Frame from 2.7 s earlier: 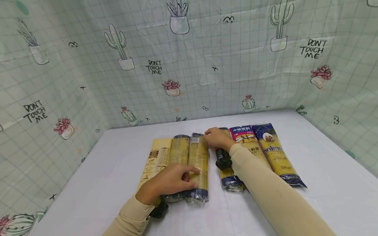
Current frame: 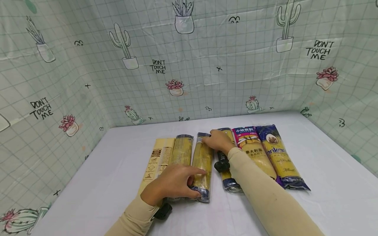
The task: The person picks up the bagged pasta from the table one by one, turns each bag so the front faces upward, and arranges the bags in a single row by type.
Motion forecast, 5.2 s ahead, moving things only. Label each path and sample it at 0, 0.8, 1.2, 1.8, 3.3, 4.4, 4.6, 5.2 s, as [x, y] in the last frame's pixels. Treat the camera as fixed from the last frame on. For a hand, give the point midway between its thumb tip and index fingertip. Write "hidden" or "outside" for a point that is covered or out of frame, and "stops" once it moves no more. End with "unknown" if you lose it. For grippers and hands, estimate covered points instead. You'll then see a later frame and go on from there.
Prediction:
yellow spaghetti bag with navy ends: [202, 167] [206, 166] [207, 163] [210, 158] [215, 149] [214, 143] stops
left hand: [205, 183] [208, 184] [207, 182] [207, 176] [208, 174] [204, 170] [204, 168] [200, 164]
right hand: [208, 136] [211, 132] [214, 128] [221, 122] [230, 109] [231, 105] stops

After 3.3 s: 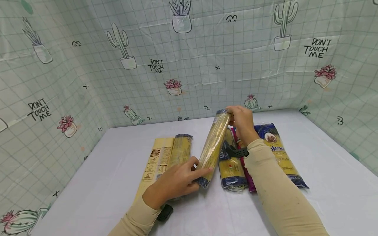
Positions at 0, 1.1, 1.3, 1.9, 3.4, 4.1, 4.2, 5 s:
yellow spaghetti bag with navy ends: [213, 148] [212, 143] [212, 142] [211, 140] [207, 139] [206, 141] [206, 141] [203, 140]
left hand: [206, 174] [203, 169] [202, 167] [198, 163] [198, 154] [196, 155] [196, 155] [191, 153]

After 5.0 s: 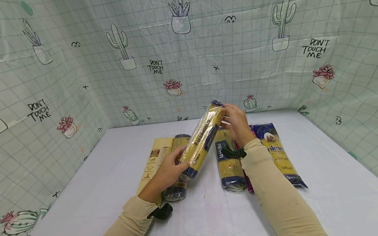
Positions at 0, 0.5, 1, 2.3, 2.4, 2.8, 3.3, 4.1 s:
right hand: [224, 107] [222, 106] [220, 105] [216, 109] [216, 109] [215, 110] [215, 110] [214, 114]

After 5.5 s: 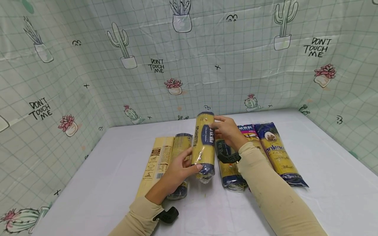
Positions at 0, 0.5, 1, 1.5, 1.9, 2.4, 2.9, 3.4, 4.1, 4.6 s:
yellow spaghetti bag with navy ends: [204, 146] [206, 148] [207, 152] [208, 153] [209, 154] [209, 157] stops
left hand: [199, 154] [201, 156] [204, 160] [205, 159] [207, 159] [208, 160] [205, 161] [193, 158] [188, 171] [187, 178]
right hand: [212, 120] [213, 123] [213, 127] [214, 128] [214, 128] [212, 128] [209, 126] [196, 133] [193, 134] [191, 133]

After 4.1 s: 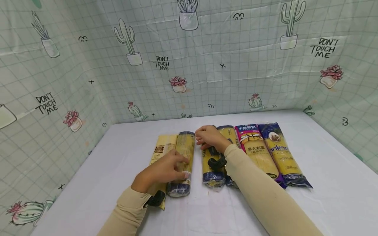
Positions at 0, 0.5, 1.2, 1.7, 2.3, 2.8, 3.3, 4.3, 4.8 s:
yellow spaghetti bag with navy ends: [182, 163] [182, 163] [183, 163] [183, 163] [186, 163] [187, 163] [189, 160] [194, 156] [200, 154]
left hand: [191, 169] [191, 176] [195, 182] [196, 181] [197, 182] [196, 182] [196, 181] [197, 175] [203, 175]
right hand: [197, 133] [194, 131] [191, 133] [192, 134] [193, 136] [194, 133] [198, 128] [206, 122] [212, 119]

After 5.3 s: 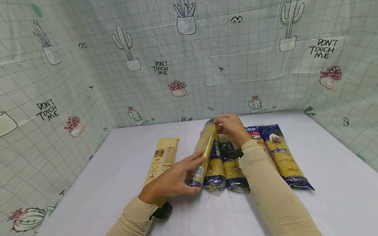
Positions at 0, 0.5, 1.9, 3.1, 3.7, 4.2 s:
yellow spaghetti bag with navy ends: [202, 153] [202, 149] [196, 142] stops
left hand: [204, 171] [201, 165] [189, 152] [185, 146] [185, 147] [188, 151]
right hand: [216, 119] [219, 117] [216, 115] [216, 116] [220, 113] [218, 113]

